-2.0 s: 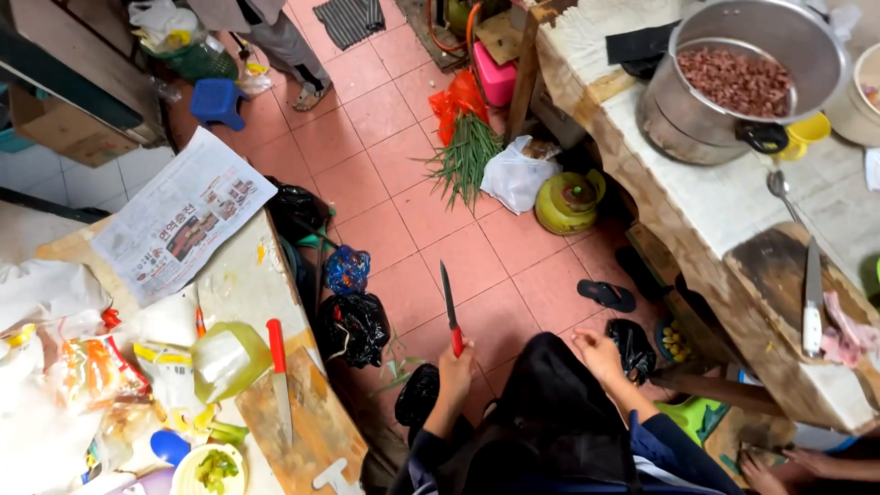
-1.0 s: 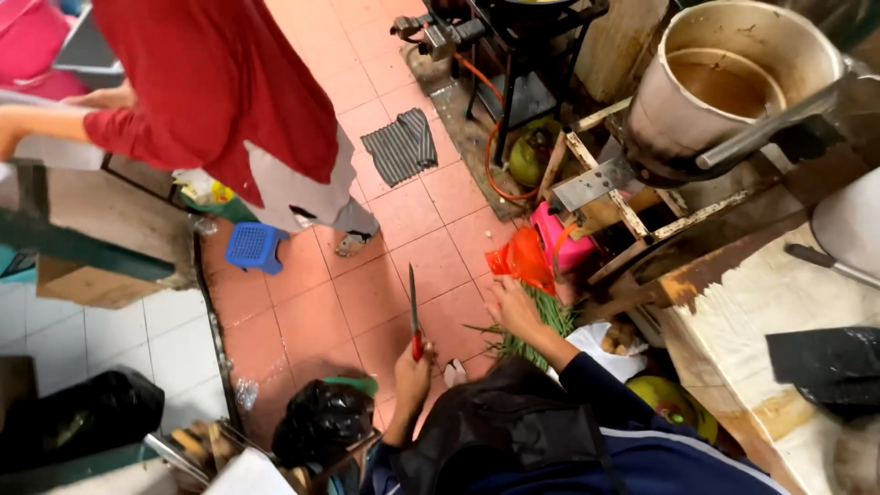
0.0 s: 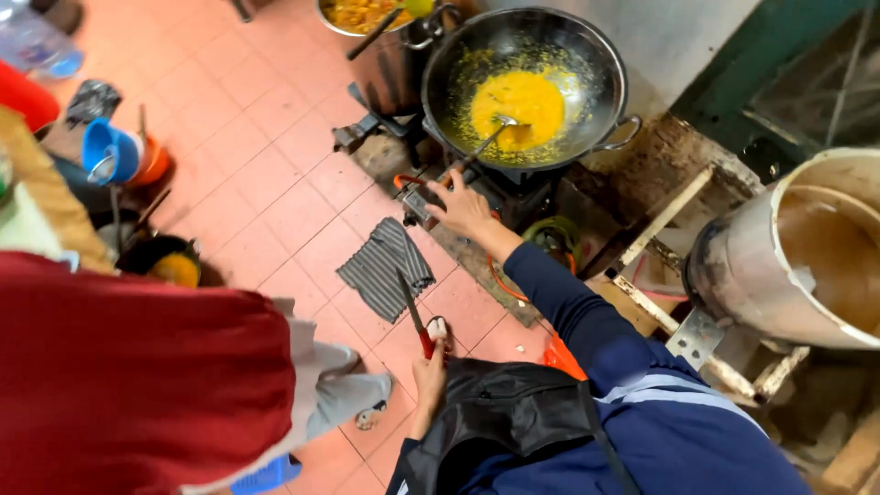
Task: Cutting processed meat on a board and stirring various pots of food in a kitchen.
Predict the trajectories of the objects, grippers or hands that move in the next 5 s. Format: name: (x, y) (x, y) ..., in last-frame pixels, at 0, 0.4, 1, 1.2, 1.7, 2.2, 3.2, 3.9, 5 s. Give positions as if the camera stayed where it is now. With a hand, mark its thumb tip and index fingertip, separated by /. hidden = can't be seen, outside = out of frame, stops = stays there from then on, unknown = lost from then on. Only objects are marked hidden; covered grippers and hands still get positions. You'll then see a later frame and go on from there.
red-handled knife: (415, 315) (364, 218) (383, 220) (382, 217) (382, 217) (395, 218) (244, 131) (133, 55) outside
metal spatula with light brown wooden handle: (481, 147) (514, 117) (530, 145) (521, 119) (548, 137) (507, 114) (467, 90) hidden hidden
left hand: (441, 339)/(446, 342) (382, 247)/(386, 247) (401, 246)/(404, 247) (401, 243)/(405, 244) (403, 241)/(407, 242) (415, 242)/(419, 241) (265, 152)/(272, 153) (162, 65)/(168, 67) outside
right hand: (427, 208)/(430, 187) (520, 165)/(532, 148) (565, 196)/(565, 183) (541, 169)/(541, 150) (587, 190)/(580, 173) (544, 164)/(540, 149) (341, 114)/(340, 94) outside outside

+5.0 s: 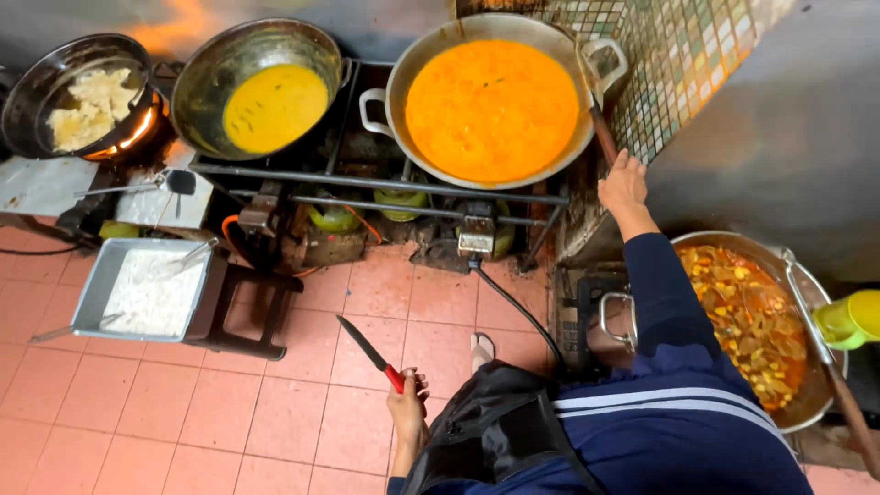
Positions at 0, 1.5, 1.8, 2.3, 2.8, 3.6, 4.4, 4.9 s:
red-handled knife: (373, 355) (311, 263) (321, 256) (315, 257) (323, 249) stops
long metal spatula with dark wooden handle: (593, 102) (530, 142) (500, 128) (494, 131) (472, 146) (589, 112) (500, 150) (522, 137)
left hand: (409, 374)/(415, 370) (338, 286)/(345, 282) (347, 280)/(353, 278) (338, 282)/(345, 281) (343, 278)/(349, 278) (355, 275)/(361, 275) stops
right hand: (604, 180)/(627, 150) (555, 170)/(565, 175) (516, 165)/(525, 172) (521, 180)/(529, 167) (514, 212)/(529, 185) (625, 119)/(632, 127) (515, 172)/(522, 180) (542, 178)/(554, 176)

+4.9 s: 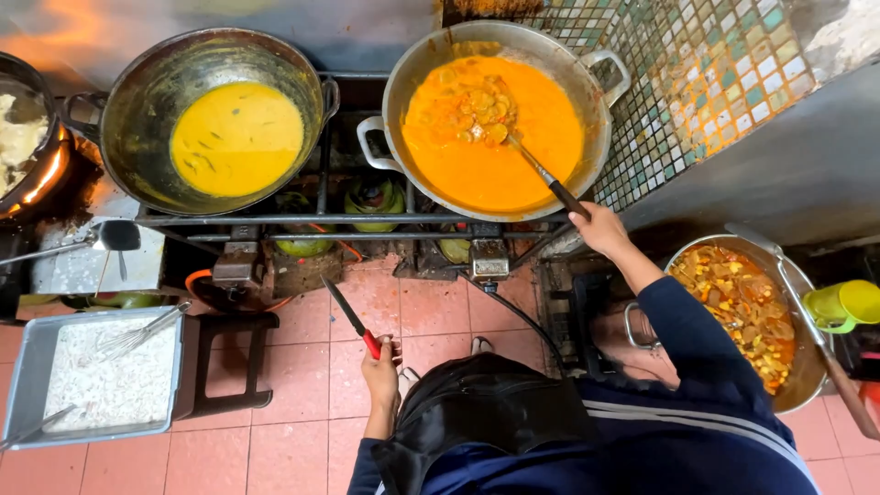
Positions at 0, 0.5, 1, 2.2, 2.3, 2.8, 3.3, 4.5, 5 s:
red-handled knife: (352, 318) (373, 301) (399, 301) (427, 290) (433, 285) (537, 323) outside outside outside
long metal spatula with dark wooden handle: (535, 165) (590, 133) (635, 117) (596, 124) (601, 125) (600, 126) (600, 126) hidden hidden
left hand: (386, 339)/(389, 337) (402, 331)/(406, 328) (422, 330)/(425, 328) (450, 320)/(454, 318) (453, 318)/(456, 315) (520, 327)/(528, 360) outside outside outside
right hand: (573, 215)/(579, 208) (658, 204)/(647, 181) (638, 210)/(659, 192) (633, 189)/(649, 154) (630, 187)/(650, 158) (555, 374)/(548, 358) outside outside outside

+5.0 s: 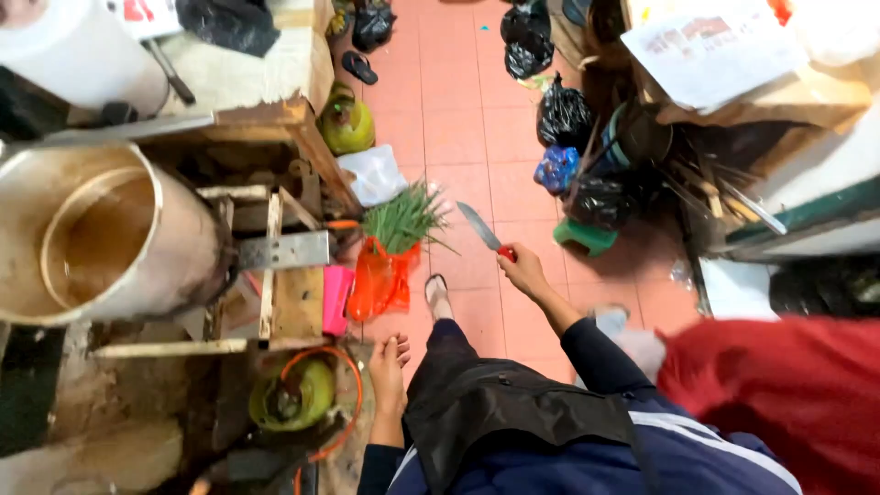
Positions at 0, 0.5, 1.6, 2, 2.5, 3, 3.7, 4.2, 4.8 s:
red-handled knife: (487, 234) (542, 177) outside outside outside outside outside outside outside
left hand: (392, 341)/(398, 335) (428, 74)/(433, 71) outside outside outside outside outside outside outside
right hand: (501, 258)/(501, 251) (543, 189)/(549, 193) outside outside outside outside outside outside outside

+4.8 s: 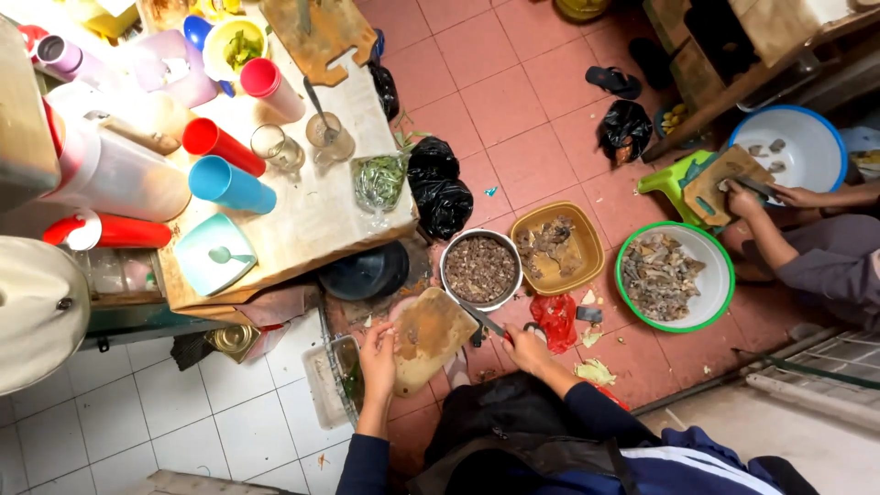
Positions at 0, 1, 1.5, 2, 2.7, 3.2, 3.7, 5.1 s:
red-handled knife: (487, 322) (559, 303) (547, 286) (548, 237) (550, 243) (434, 292) (447, 304) (486, 305)
piece of cooked meat: hidden hidden hidden hidden (540, 257) (444, 308) (439, 308) (489, 308)
left hand: (390, 332)/(392, 324) (446, 342)/(447, 330) (374, 352)/(374, 345) (450, 287)/(449, 281) (454, 304)/(452, 298) (449, 314)/(438, 307) (447, 306)/(439, 305) (482, 304)/(480, 297)
right hand: (502, 341)/(504, 328) (565, 330)/(574, 326) (551, 305)/(556, 303) (543, 255)/(545, 250) (534, 256)/(541, 252) (444, 315)/(450, 304) (458, 316)/(454, 305) (498, 315)/(495, 301)

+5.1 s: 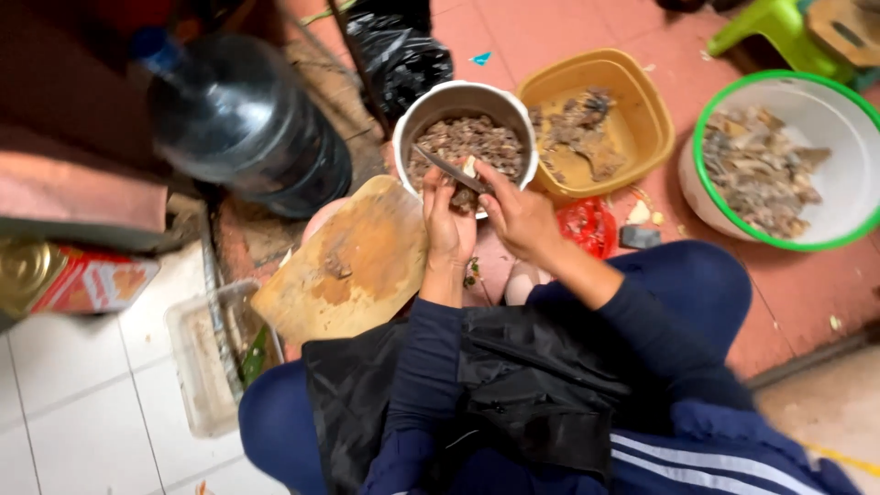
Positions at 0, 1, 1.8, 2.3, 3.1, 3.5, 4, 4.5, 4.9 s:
red-handled knife: (458, 175) (574, 125) (608, 135) (593, 149) (578, 157) (568, 155) (559, 139) (588, 172) (572, 161)
piece of cooked meat: (465, 191) (550, 136) (581, 140) (562, 135) (570, 132) (559, 138) (554, 154) (580, 148) (572, 147)
left hand: (451, 182)/(445, 165) (570, 147)/(555, 125) (572, 130)/(576, 114) (576, 157)/(562, 148) (583, 157)/(567, 144) (572, 164)/(555, 141) (566, 168)/(548, 152) (592, 154)/(576, 136) (571, 169)/(570, 145)
right hand: (486, 201)/(478, 165) (587, 161)/(586, 127) (586, 151)/(591, 136) (607, 175)/(606, 141) (593, 187)/(592, 150) (587, 187)/(582, 154) (574, 172)/(573, 156) (599, 186)/(594, 171) (589, 190)/(587, 159)

